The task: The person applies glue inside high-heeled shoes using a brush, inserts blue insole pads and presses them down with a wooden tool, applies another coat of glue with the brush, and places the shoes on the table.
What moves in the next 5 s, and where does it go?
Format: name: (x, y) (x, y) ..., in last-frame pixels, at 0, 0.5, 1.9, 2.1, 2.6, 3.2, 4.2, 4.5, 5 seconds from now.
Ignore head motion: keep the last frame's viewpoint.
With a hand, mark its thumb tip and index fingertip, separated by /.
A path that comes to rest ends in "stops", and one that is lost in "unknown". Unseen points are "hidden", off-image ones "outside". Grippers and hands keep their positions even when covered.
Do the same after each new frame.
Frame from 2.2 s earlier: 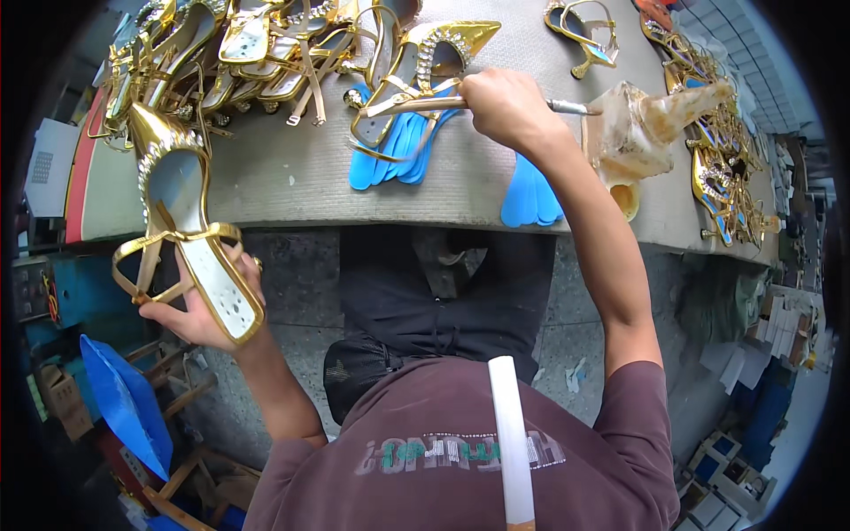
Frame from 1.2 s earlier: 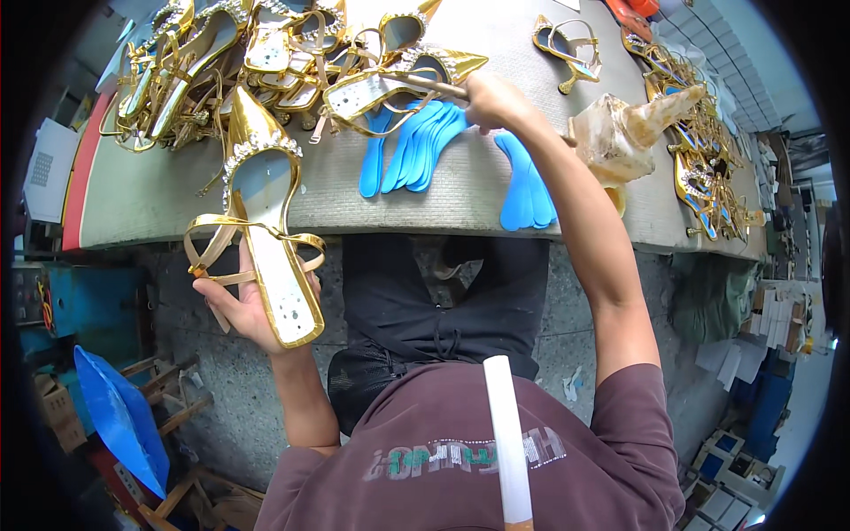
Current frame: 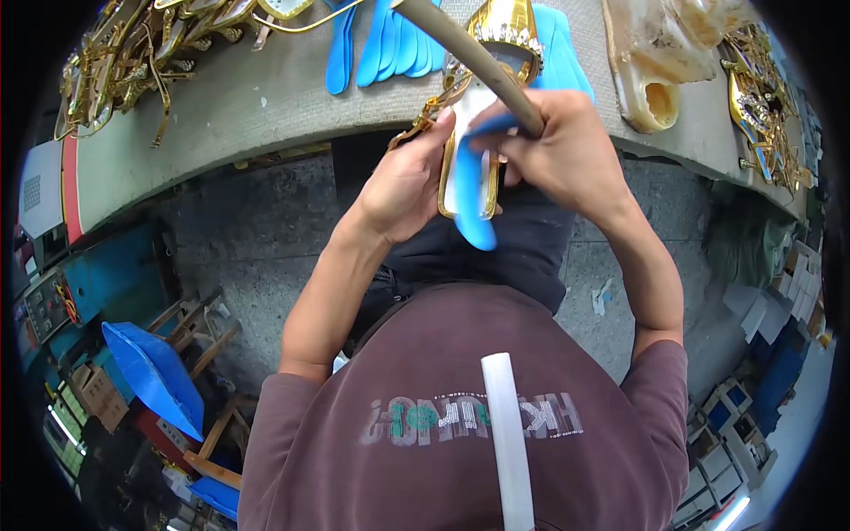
wooden-handled glue brush: (511, 100) (582, 106) (473, 140) (473, 135) (475, 138) (745, 192) (583, 164) (578, 193) (590, 165)
gold high-heeled shoe with rhinestones: (481, 106) (472, 114) (489, 113) (491, 110) (496, 101) (517, 85) (488, 105) (461, 109) (482, 113)
blue insole pad: (470, 179) (498, 155) (475, 142) (475, 143) (478, 144) (524, 110) (480, 139) (464, 139) (479, 149)
left hand: (440, 112)/(488, 115) (439, 114)/(492, 116) (466, 204)/(485, 140) (466, 203)/(480, 131) (465, 204)/(483, 136) (419, 85)/(480, 112) (446, 100)/(480, 89) (437, 89)/(482, 98) (448, 105)/(494, 119)
right hand: (499, 149)/(487, 136) (509, 163)/(508, 141) (497, 149)/(480, 98) (484, 148)/(470, 106) (492, 145)/(472, 102) (740, 161)/(726, 149) (526, 87)/(533, 100) (577, 155)/(564, 160) (556, 105)/(551, 123)

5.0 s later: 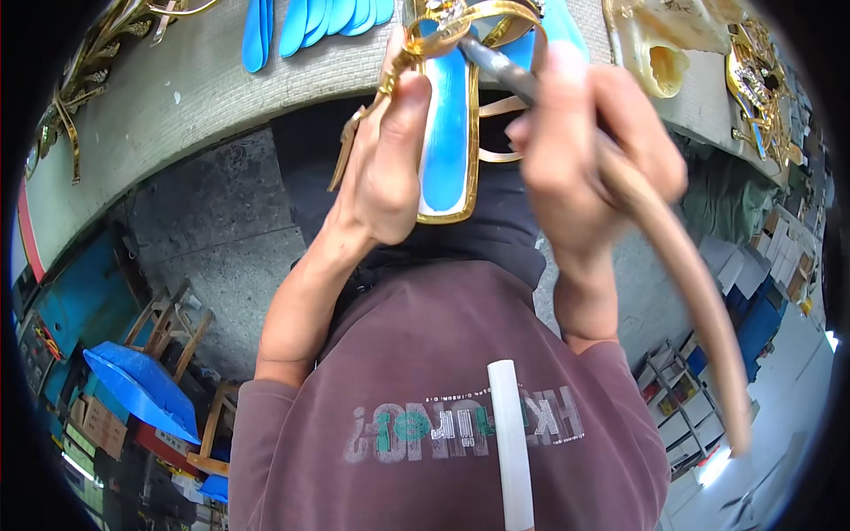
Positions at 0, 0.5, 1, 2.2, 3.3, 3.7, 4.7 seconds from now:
wooden-handled glue brush: (604, 159) (644, 189) (741, 256) (767, 236) (606, 130) (605, 178) outside
gold high-heeled shoe with rhinestones: (454, 86) (431, 76) outside hidden hidden hidden hidden
gold high-heeled shoe with rhinestones: outside outside outside outside (411, 15) (429, 13) (440, 72)
blue insole pad: (448, 126) (430, 100) outside hidden hidden hidden hidden
left hand: (402, 71)/(466, 82) (384, 33)/(460, 34) unknown
right hand: (562, 74)/(550, 95) (660, 83)/(617, 85) (753, 246)/(739, 242) (751, 168)/(717, 134) (597, 135)/(597, 119) (572, 185)/(579, 156) outside

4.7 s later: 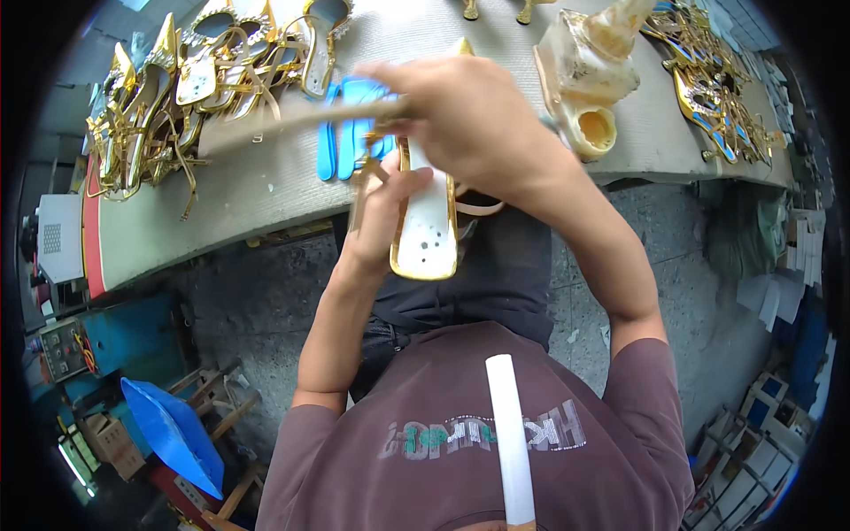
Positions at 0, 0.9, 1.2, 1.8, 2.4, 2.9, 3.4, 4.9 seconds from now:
wooden-handled glue brush: (385, 112) (690, 161) (699, 175) (522, 214) (511, 158) (515, 176) (508, 236) (573, 143)
gold high-heeled shoe with rhinestones: (430, 179) (419, 166) (421, 165) (427, 175) (426, 190) (421, 183) (422, 188) (420, 178)
left hand: (426, 167)/(444, 155) (370, 173)/(400, 168) (370, 178)/(401, 166) (382, 163)/(439, 165) (376, 165)/(424, 160) (383, 145)/(434, 162) (386, 133)/(427, 121) (384, 162)/(429, 168)
right hand: (415, 119)/(389, 79) (656, 128)/(644, 138) (703, 153)/(682, 155) (524, 188)/(528, 186) (467, 120)/(468, 148) (498, 136)/(492, 161) (542, 197)/(521, 216) (661, 232)/(587, 171)

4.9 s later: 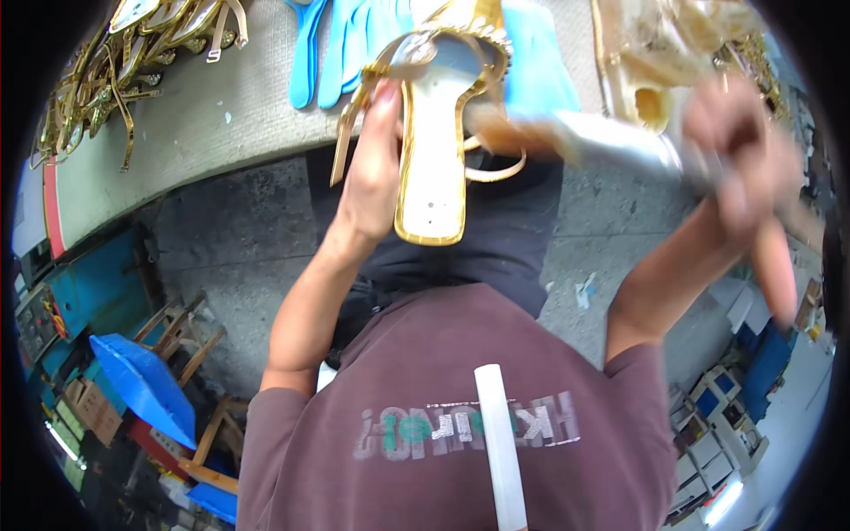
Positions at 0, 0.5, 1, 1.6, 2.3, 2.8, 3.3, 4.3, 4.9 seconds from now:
wooden-handled glue brush: (691, 159) (505, 192) (552, 236) (552, 319) outside hidden (494, 111) (432, 186) (736, 271)
gold high-heeled shoe with rhinestones: (438, 117) (461, 107) (461, 125) (439, 128) (103, 239) (458, 115) (446, 129) (449, 136) (456, 113)
blue insole pad: hidden hidden hidden hidden (349, 37) outside (437, 201) (434, 164) (434, 151)
left hand: (390, 90)/(451, 105) (413, 142)/(449, 103) (422, 146)/(394, 96) (394, 93)/(451, 113) (104, 306)/(120, 223) (382, 122)/(443, 111) (407, 134)/(458, 132) (435, 229)/(445, 160) (418, 154)/(443, 148)
right hand: (742, 312)/(704, 211) (480, 128)/(499, 125) (502, 174)/(516, 178) (569, 312)/(565, 306) outside unknown

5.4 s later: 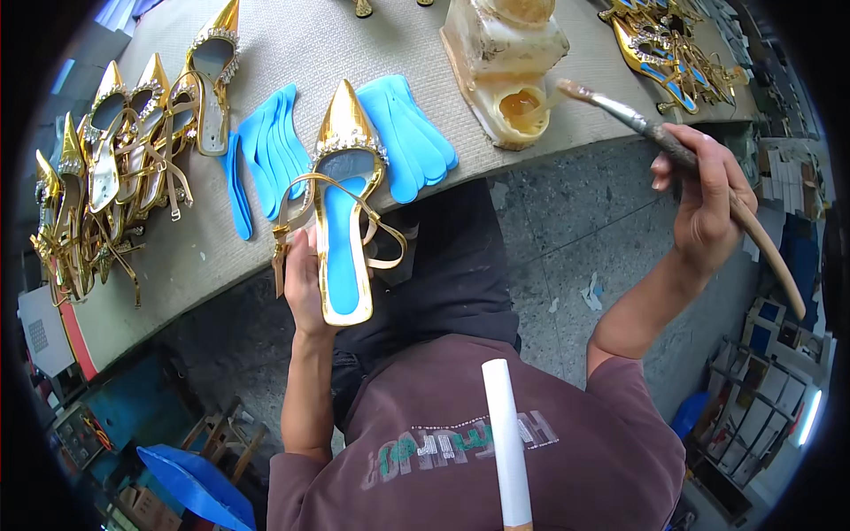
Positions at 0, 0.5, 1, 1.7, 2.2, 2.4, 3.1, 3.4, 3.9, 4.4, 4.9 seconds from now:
wooden-handled glue brush: (691, 157) (666, 192) (433, 207) (427, 239) (463, 312) (478, 358) (629, 258) (632, 267) (601, 210) (329, 152) (376, 149)
gold high-heeled shoe with rhinestones: (344, 206) (356, 210) (344, 233) (360, 232) (355, 227) (346, 219) outside (296, 32) stops
gold high-heeled shoe with rhinestones: (212, 80) (212, 80) (212, 80) (212, 80) (212, 80) (212, 80) (212, 80) (220, 70) (245, 148) (342, 195) (348, 197)
blue insole pad: (341, 243) (336, 250) (318, 266) (337, 268) (333, 261) (317, 251) outside (255, 10) (255, 10) hidden hidden
left hand: (302, 231)/(350, 220) (313, 219)/(356, 208) (300, 225)/(354, 224) (316, 226)/(356, 200) (310, 216)/(357, 222) (302, 215)/(345, 211) (269, 9)/(286, 3) (215, 119)/(206, 123) (215, 195)/(198, 153) (308, 215)/(324, 208) (353, 206)/(374, 205)
right hand: (687, 133)/(662, 122) (697, 197)/(666, 167) (369, 179)/(380, 194) (372, 189)/(382, 207) (455, 287)/(453, 297) (496, 316)/(495, 313) (660, 243)/(635, 259) (660, 230)/(628, 238) (534, 184)/(517, 169) (359, 147)/(340, 142) (380, 178)/(378, 162)

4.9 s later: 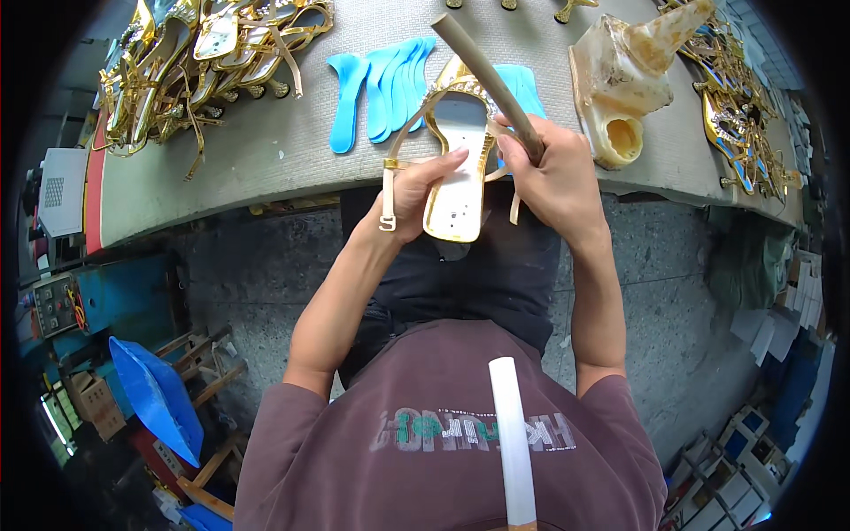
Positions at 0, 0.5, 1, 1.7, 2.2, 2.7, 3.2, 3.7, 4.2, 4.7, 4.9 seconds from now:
wooden-handled glue brush: (511, 113) (605, 218) (736, 249) (730, 229) (537, 220) (541, 172) (548, 188) (556, 225) (547, 293) (554, 249) (550, 281)
gold high-heeled shoe with rhinestones: (457, 149) (500, 166) (451, 150) (452, 153) (463, 168) (460, 169) (464, 175) (466, 182) stops
left hand: (466, 155)/(480, 165) (520, 210)/(525, 192) (462, 190)/(453, 167) (435, 170)/(448, 162) (395, 146)/(475, 153) (379, 143)/(473, 158) (384, 144)/(470, 153) (401, 144)/(467, 150) (409, 120)/(476, 127) (390, 138)/(467, 146) (412, 115)/(477, 127)
right hand: (507, 137)/(507, 125) (554, 166)/(568, 157) (757, 242)/(726, 218) (709, 186)/(697, 184) (535, 193)/(542, 189) (496, 138)/(499, 146) (515, 153)/(514, 165) (561, 197)/(550, 207) (579, 285)/(563, 289) (577, 234)/(562, 239) (571, 266)/(564, 272)

